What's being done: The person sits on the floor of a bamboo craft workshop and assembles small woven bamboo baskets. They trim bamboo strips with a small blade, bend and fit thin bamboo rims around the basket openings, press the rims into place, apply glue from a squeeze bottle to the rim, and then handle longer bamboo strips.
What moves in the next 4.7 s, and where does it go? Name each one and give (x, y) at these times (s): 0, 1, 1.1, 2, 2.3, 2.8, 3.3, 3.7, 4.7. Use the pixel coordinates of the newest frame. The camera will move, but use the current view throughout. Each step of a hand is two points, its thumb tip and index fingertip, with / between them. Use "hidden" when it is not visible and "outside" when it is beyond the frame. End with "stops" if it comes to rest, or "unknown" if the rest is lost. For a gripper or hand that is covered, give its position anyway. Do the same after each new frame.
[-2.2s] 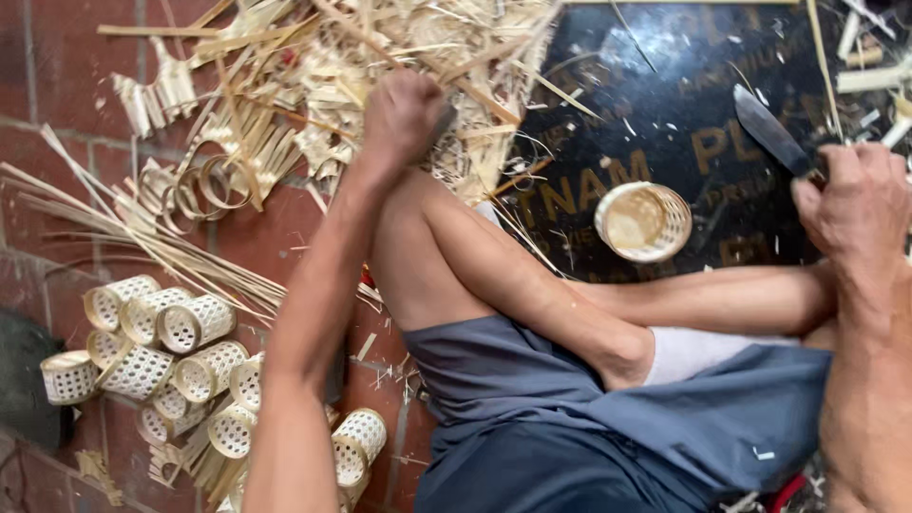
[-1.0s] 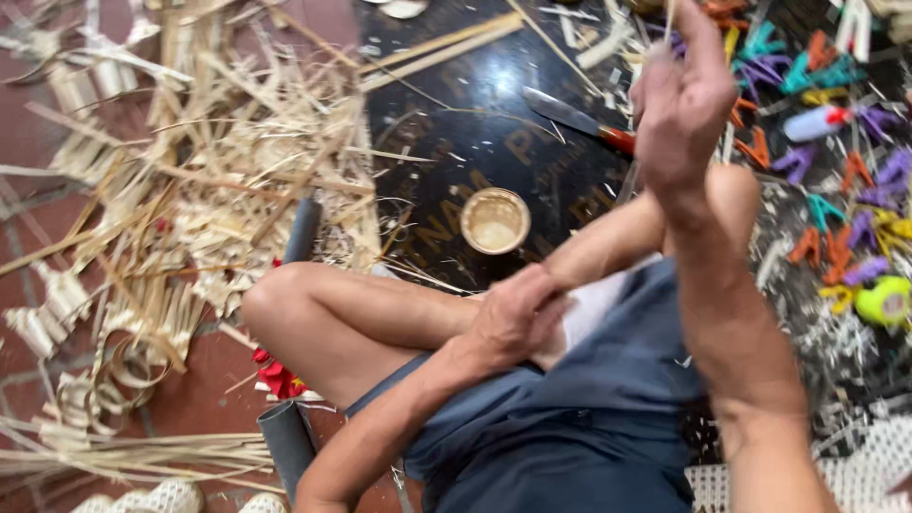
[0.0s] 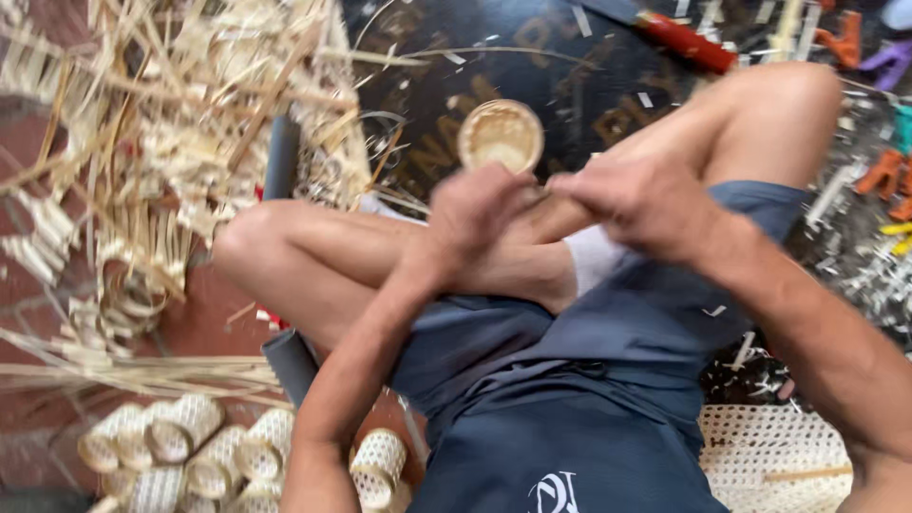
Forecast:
small woven bamboo basket: (500, 140) (534, 181) (533, 181) (533, 188) (529, 188) (523, 191) (524, 192) (526, 193) (534, 176)
thin bamboo binding strip: (543, 188) (512, 146) (512, 147) (512, 153) (510, 153) (663, 298) (650, 228) (658, 272) (552, 114)
left hand: (523, 198)/(523, 183) (503, 170)/(510, 152) (503, 169)/(511, 151) (502, 167)/(503, 165) (502, 164)/(503, 160) (500, 159)/(500, 164) (508, 157)/(510, 156) (512, 154)/(514, 159) (505, 169)/(511, 160)
right hand: (601, 205)/(553, 180) (543, 144)/(526, 138) (542, 143)/(523, 136) (526, 146)/(527, 147) (520, 148)/(529, 149) (533, 149)/(533, 151) (539, 153)/(533, 153) (540, 154)/(536, 153) (505, 154)/(513, 155)

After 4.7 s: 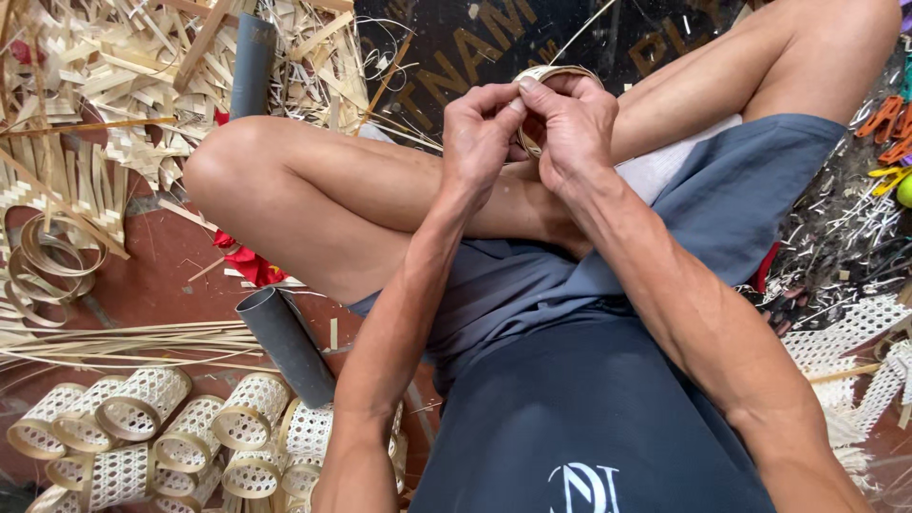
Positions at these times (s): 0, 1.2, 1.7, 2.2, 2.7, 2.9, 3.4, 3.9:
small woven bamboo basket: (553, 105) (552, 113) (548, 122) (538, 118) (530, 128) (531, 130) (537, 129) (540, 133)
thin bamboo binding strip: (581, 31) (525, 77) (525, 80) (524, 79) (521, 84) (531, 85) (725, 79) hidden
left hand: (522, 96)/(527, 86) (514, 99)/(519, 85) (522, 92)/(523, 86) (513, 91)/(512, 87) (518, 91)/(514, 91) (518, 92)/(515, 93) (504, 103)/(502, 106) (507, 111)/(503, 114)
right hand: (525, 77)/(532, 79) (543, 67)/(560, 56) (539, 79)/(539, 79) (536, 66)/(537, 65) (534, 77)/(525, 75) (553, 86)/(547, 86) (518, 89)/(518, 87) (533, 93)/(535, 104)

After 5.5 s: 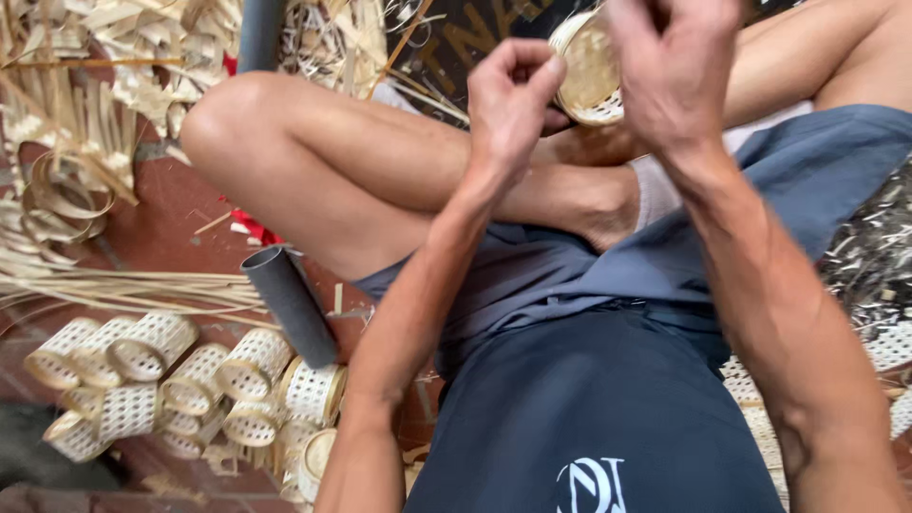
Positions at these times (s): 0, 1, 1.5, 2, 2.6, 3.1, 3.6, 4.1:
small woven bamboo basket: (594, 68) (617, 71) (617, 86) (603, 102) (587, 97) (607, 83) (615, 84) (614, 92)
thin bamboo binding strip: hidden (638, 0) hidden hidden (618, 34) (618, 26) (619, 17) hidden
left hand: (558, 57)/(557, 53) (581, 75)/(586, 55) (567, 93)/(571, 71) (580, 100)/(569, 92) (554, 86)/(547, 79) (572, 102)/(570, 72) (579, 99)/(579, 74) (580, 125)/(579, 95)

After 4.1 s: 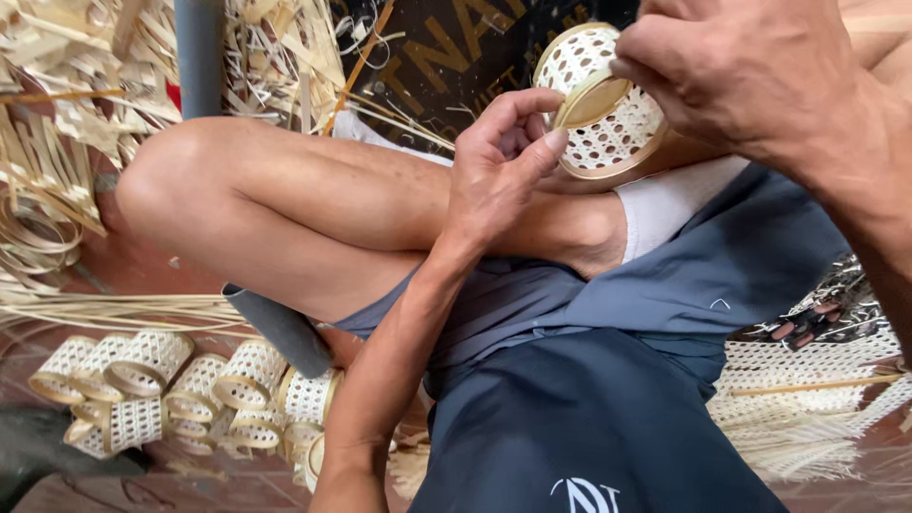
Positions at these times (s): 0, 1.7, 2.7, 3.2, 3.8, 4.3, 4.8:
small woven bamboo basket: (601, 101) (574, 117) (570, 117) (572, 128) (570, 104) (571, 97) (568, 105)
left hand: (565, 137)/(563, 101) (523, 114)/(528, 91) (533, 96)/(537, 65) (515, 100)/(541, 72) (519, 73)/(539, 46) (524, 74)/(531, 40) (521, 87)/(525, 72)
right hand: (632, 72)/(648, 59) (600, 71)/(604, 76) (621, 104)/(621, 114) (589, 13)/(600, 11) (514, 24)/outside outside (550, 46)/(554, 51)

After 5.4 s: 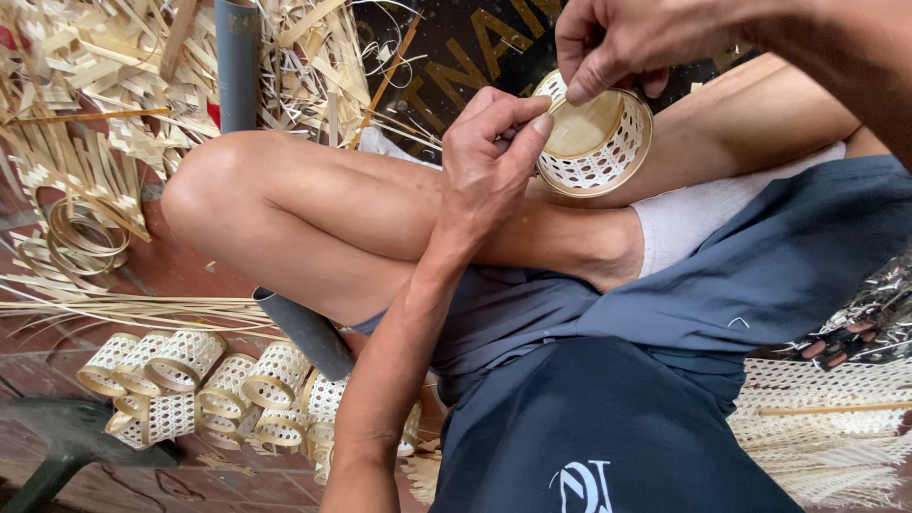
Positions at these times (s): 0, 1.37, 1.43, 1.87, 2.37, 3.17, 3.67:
small woven bamboo basket: (591, 134) (584, 131) (583, 131) (581, 123) (585, 134) (577, 117) (580, 114)
left hand: (546, 119)/(547, 99) (539, 113)/(557, 86) (535, 109)/(548, 85) (544, 86)/(547, 61) (562, 90)/(562, 88) (546, 84)/(538, 73) (544, 93)/(529, 90)

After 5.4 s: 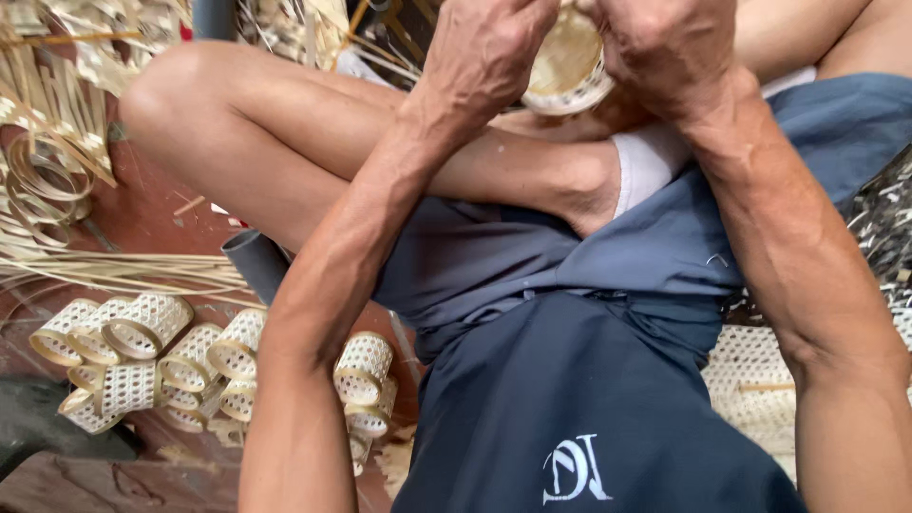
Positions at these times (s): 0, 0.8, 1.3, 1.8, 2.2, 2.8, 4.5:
small woven bamboo basket: (567, 60) (565, 56) (576, 37) (576, 47) (574, 53) (586, 43) (578, 53)
left hand: (546, 19)/(550, 5) (520, 54)/(521, 27) (511, 34)/outside (545, 37)/outside (542, 32)/(527, 5) (548, 18)/(535, 8) (542, 29)/(529, 1)
right hand: (597, 11)/(608, 12) (623, 44)/(618, 18) (607, 79)/(615, 32) (620, 7)/(638, 4) (584, 9)/(616, 1) (616, 11)/outside unknown

